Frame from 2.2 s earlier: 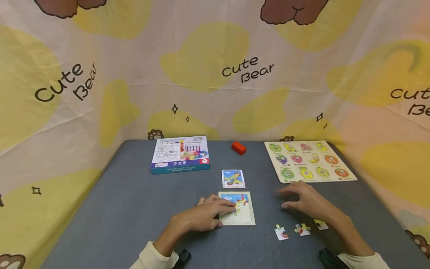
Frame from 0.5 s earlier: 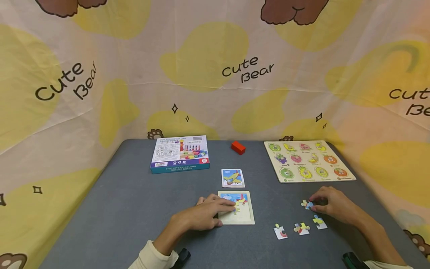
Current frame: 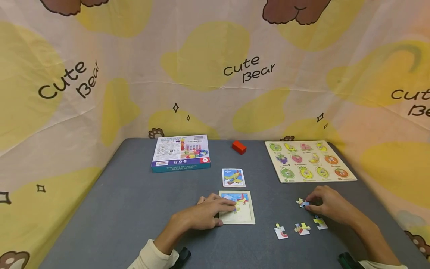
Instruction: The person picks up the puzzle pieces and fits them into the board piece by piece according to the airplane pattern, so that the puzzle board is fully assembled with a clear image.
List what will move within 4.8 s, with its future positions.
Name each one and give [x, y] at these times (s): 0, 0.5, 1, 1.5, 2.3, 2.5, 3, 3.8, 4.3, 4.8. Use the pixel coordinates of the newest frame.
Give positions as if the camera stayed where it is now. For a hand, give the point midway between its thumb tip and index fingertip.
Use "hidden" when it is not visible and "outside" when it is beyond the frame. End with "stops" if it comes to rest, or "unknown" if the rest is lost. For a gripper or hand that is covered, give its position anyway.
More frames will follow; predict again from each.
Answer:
blue and yellow jigsaw piece: [303, 203] [280, 201] [259, 202] [248, 204] [244, 205] stops
right hand: [303, 207] [280, 205] [260, 206] [250, 206] [244, 207] [244, 208] [241, 207] stops

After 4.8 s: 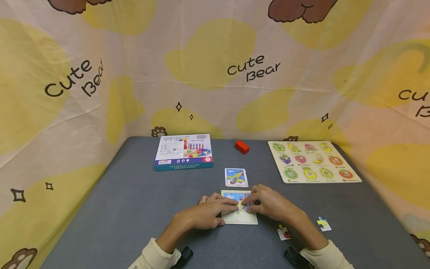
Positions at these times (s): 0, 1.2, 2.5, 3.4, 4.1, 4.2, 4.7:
white jigsaw corner piece with red patch: [284, 233] [284, 233] [283, 231] [266, 220] [242, 215] [239, 215] [231, 214]
right hand: [242, 208] [259, 215] [282, 236] [266, 225] [242, 218] [239, 217] [231, 216]

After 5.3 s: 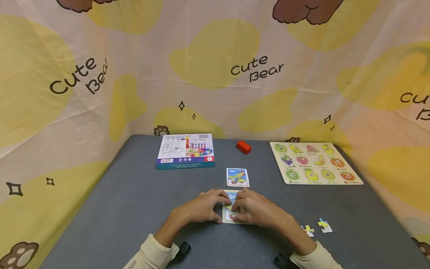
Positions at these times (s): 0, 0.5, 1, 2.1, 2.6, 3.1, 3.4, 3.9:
right hand: [230, 217] [229, 217] [229, 218] [271, 216] [295, 225] [305, 233] stops

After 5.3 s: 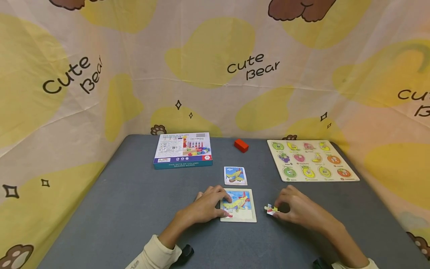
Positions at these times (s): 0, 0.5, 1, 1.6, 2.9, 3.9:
red, yellow and white jigsaw piece: [271, 210] [253, 209] [242, 212] [236, 212] stops
right hand: [272, 214] [255, 211] [243, 215] [238, 216] [235, 215] [234, 215]

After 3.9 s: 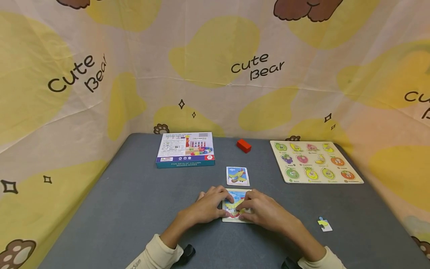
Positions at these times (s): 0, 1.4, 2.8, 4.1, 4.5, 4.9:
yellow and white jigsaw piece with blue tab: [325, 224] [325, 224] [324, 223] [326, 225] [319, 223] [299, 216]
left hand: [230, 209] [234, 218] [233, 218] unknown
right hand: [236, 215] [240, 212] [314, 221] [326, 230] [319, 228] [298, 221]

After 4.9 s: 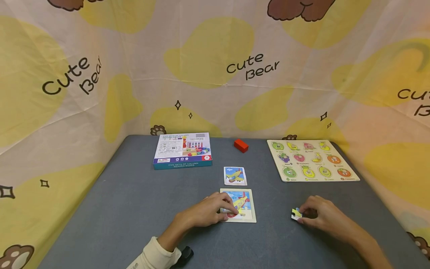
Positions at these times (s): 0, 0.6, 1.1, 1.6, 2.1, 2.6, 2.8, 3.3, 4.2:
yellow and white jigsaw piece with blue tab: [296, 214] [265, 210] [250, 212] [246, 213] stops
right hand: [296, 219] [264, 215] [250, 215] [247, 216] [245, 216] [245, 216] [245, 216] [246, 216] [248, 210]

